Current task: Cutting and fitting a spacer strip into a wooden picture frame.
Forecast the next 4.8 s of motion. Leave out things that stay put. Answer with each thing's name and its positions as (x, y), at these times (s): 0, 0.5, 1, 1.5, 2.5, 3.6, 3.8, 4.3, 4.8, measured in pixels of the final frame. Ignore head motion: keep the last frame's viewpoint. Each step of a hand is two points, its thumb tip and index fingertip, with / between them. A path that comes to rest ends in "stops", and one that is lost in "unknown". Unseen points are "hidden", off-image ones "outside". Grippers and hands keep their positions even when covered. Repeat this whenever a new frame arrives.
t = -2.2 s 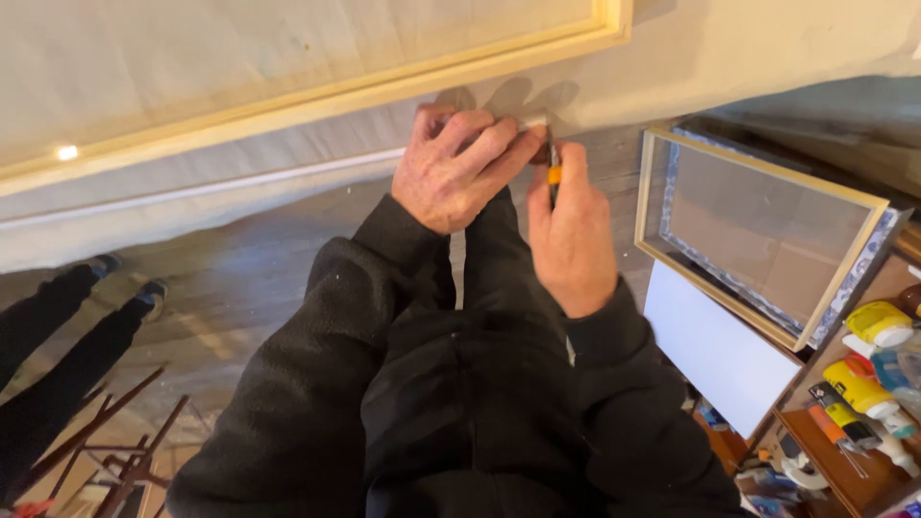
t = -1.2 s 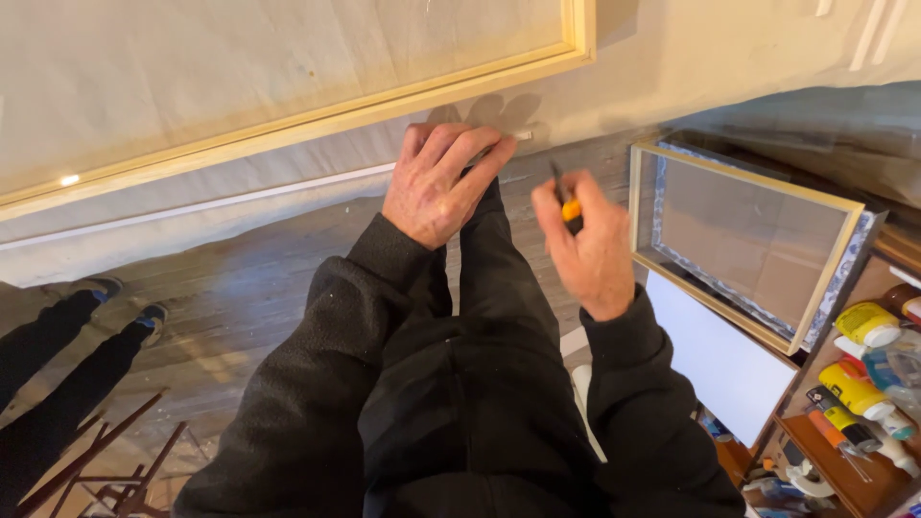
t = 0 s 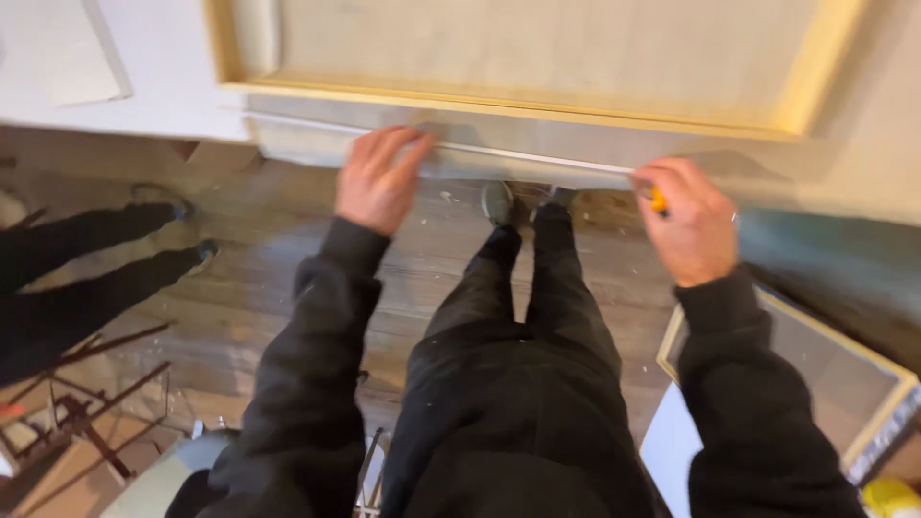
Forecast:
yellow and black utility knife: (658, 200) (671, 187) (617, 227) (201, 198) (128, 143) (157, 152) (152, 147) stops
long white spacer strip: (446, 145) (490, 140) (491, 155) (499, 175) stops
left hand: (413, 158)/(430, 143) (443, 159)/(451, 141) (418, 180)/(430, 144) (110, 183)/(91, 159) (120, 134)/(69, 74) (157, 152)/(147, 121) (158, 151)/(147, 119) (168, 151)/(152, 115) (165, 150)/(147, 113)
right hand: (642, 194)/(639, 181) (655, 181)/(653, 169) (585, 232)/(602, 199) (194, 217)/(196, 179) (125, 140)/(147, 96) (156, 156)/(162, 120) (149, 152)/(156, 117) stops

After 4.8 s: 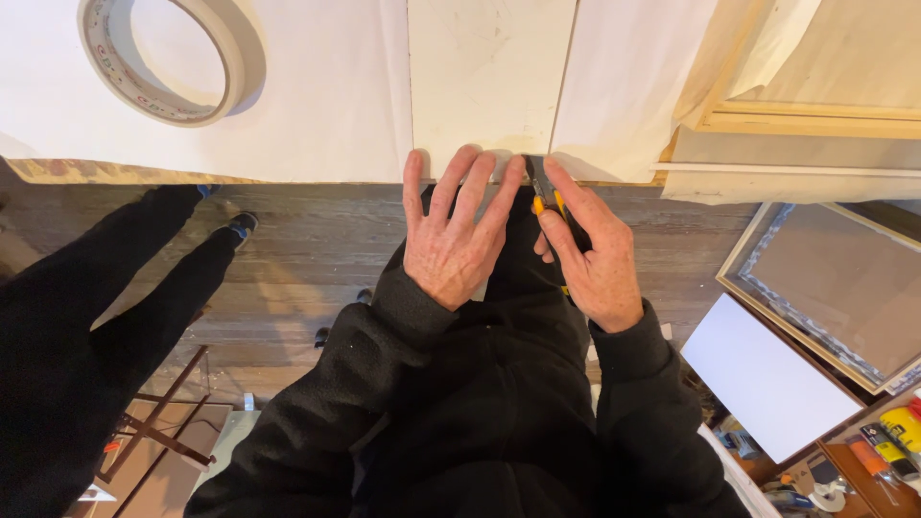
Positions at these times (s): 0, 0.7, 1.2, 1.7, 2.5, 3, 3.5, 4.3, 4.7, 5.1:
yellow and black utility knife: (550, 209) (539, 211) (538, 220) (602, 245) (745, 227) (753, 224) (756, 225) (763, 226) (780, 224) (810, 247)
small piece of tape: hidden hidden (502, 166) (572, 189) (707, 172) (714, 169) (714, 168) (718, 168) hidden hidden
left hand: (500, 199)/(523, 162) (504, 203)/(510, 158) (510, 219)/(508, 170) (518, 226)/(504, 176) (668, 220)/(707, 180) (668, 218)/(709, 177) (676, 223)/(717, 175) (692, 226)/(729, 170) (677, 220)/(726, 167) (669, 230)/(727, 181)
right hand: (545, 212)/(547, 161) (530, 217)/(530, 169) (529, 228)/(530, 180) (599, 250)/(613, 198) (725, 229)/(748, 181) (728, 227)/(752, 179) (734, 227)/(756, 180) (737, 227)/(763, 176) (754, 224)/(786, 172) (786, 243)/(836, 194)

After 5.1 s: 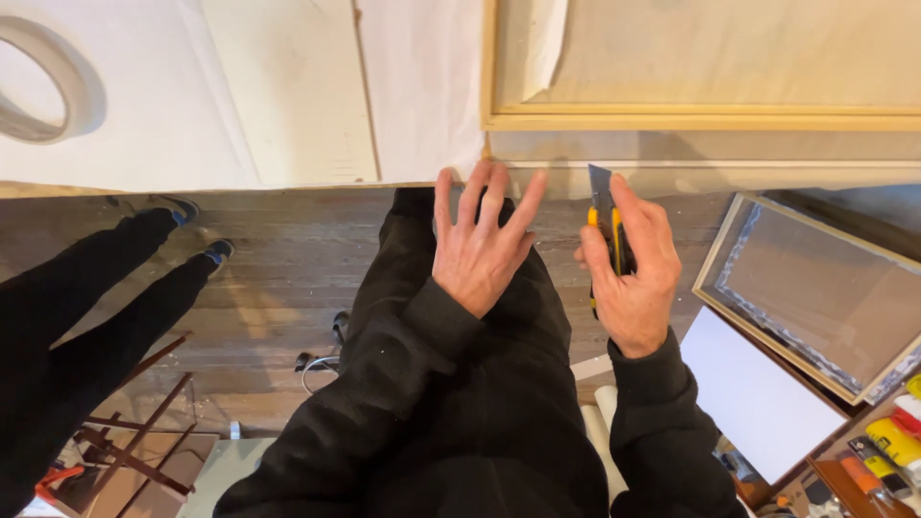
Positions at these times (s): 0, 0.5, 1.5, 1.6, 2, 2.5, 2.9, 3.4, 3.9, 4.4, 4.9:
yellow and black utility knife: (606, 227) (383, 209) (386, 197) (385, 198) (387, 199) (372, 205) (368, 210) (446, 234) (916, 271) outside outside
small piece of tape: hidden hidden hidden hidden hidden hidden (319, 166) (399, 186) (898, 217) outside outside
left hand: (527, 225)/(543, 173) (356, 216)/(349, 183) (389, 219)/(364, 164) (388, 217)/(358, 162) (374, 207)/(348, 157) (352, 208)/(337, 165) (360, 213)/(333, 170) (373, 228)/(329, 178) (806, 270)/(851, 240) (910, 217)/outside outside
right hand: (589, 226)/(616, 176) (369, 218)/(369, 164) (377, 205)/(369, 154) (377, 205)/(367, 156) (378, 207)/(367, 158) (367, 215)/(348, 167) (358, 221)/(339, 175) (439, 247)/(435, 192) (881, 276)/outside outside outside

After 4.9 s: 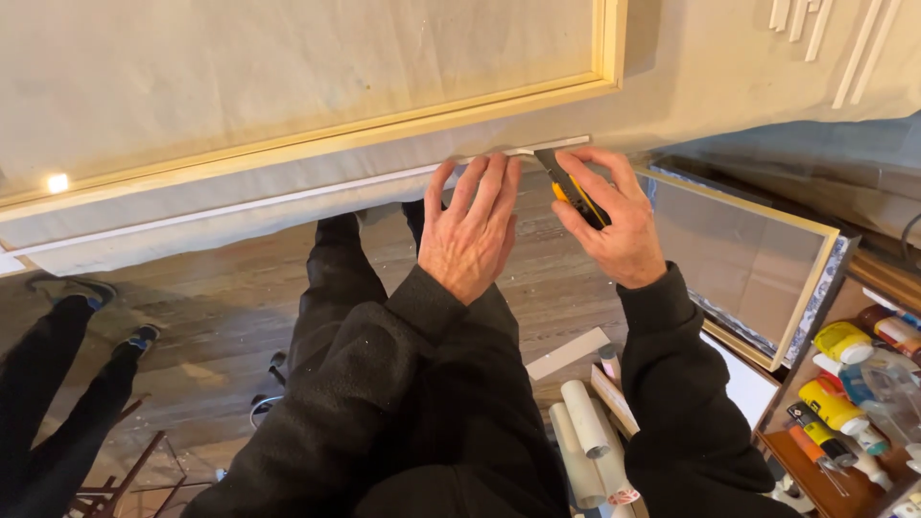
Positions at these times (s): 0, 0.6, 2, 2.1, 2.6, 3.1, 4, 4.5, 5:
yellow and black utility knife: (571, 190) (570, 189) (583, 185) (600, 188) (545, 246) (34, 341) outside stops
left hand: (507, 208)/(515, 157) (506, 207)/(518, 153) (499, 195)/(522, 148) (498, 192)/(527, 146) (470, 241)/(478, 192) (52, 334)/outside outside outside outside
right hand: (551, 200)/(557, 155) (551, 198)/(554, 152) (568, 192)/(575, 147) (582, 196)/(596, 150) (521, 254)/(545, 204) (38, 346)/outside outside outside outside

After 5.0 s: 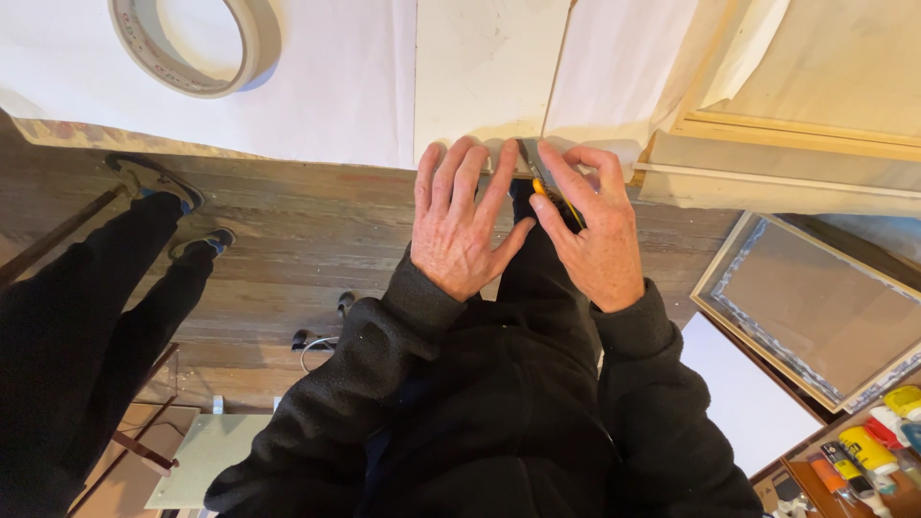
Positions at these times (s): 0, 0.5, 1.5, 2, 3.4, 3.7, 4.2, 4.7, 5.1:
yellow and black utility knife: (548, 189) (543, 192) (854, 266) (849, 237) (838, 233) (837, 232) (834, 235) (891, 261) (674, 253)
small piece of tape: hidden hidden (832, 215) (823, 192) (795, 184) (796, 184) hidden hidden hidden
left hand: (533, 211)/(519, 145) (521, 209)/(511, 146) (734, 265)/(779, 225) (748, 231)/(790, 191) (737, 230)/(796, 188) (738, 231)/(804, 188) (735, 227)/(800, 184) (751, 238)/(826, 195) (614, 255)/(629, 217)
right hand: (531, 195)/(538, 143) (525, 201)/(533, 153) (824, 272)/(867, 233) (824, 242)/(856, 202) (813, 236)/(846, 198) (814, 237)/(845, 197) (814, 239)/(846, 199) (862, 265)/(908, 228) (648, 260)/(672, 214)

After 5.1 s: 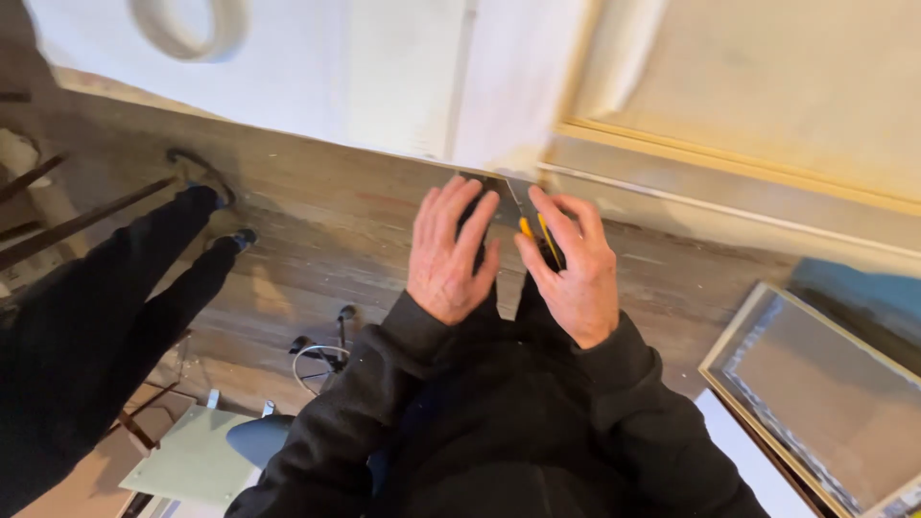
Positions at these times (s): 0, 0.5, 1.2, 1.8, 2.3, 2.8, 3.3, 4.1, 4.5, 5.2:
yellow and black utility knife: (535, 229) (438, 170) (435, 162) (436, 159) (432, 158) (424, 162) (642, 262) outside outside outside
small piece of tape: hidden hidden hidden hidden hidden (388, 122) (606, 212) outside outside outside
left hand: (497, 236)/(498, 192) (424, 185)/(424, 133) (423, 183)/(425, 127) (420, 183)/(420, 126) (413, 179)/(411, 120) (414, 186)/(398, 127) (503, 236)/(497, 192) (841, 303)/(907, 270) (839, 292)/(907, 257) (835, 291)/(908, 254)
right hand: (516, 237)/(529, 189) (424, 175)/(429, 131) (427, 169)/(425, 120) (429, 166)/(425, 118) (424, 169)/(419, 118) (416, 172)/(407, 127) (620, 268)/(642, 224) outside outside outside

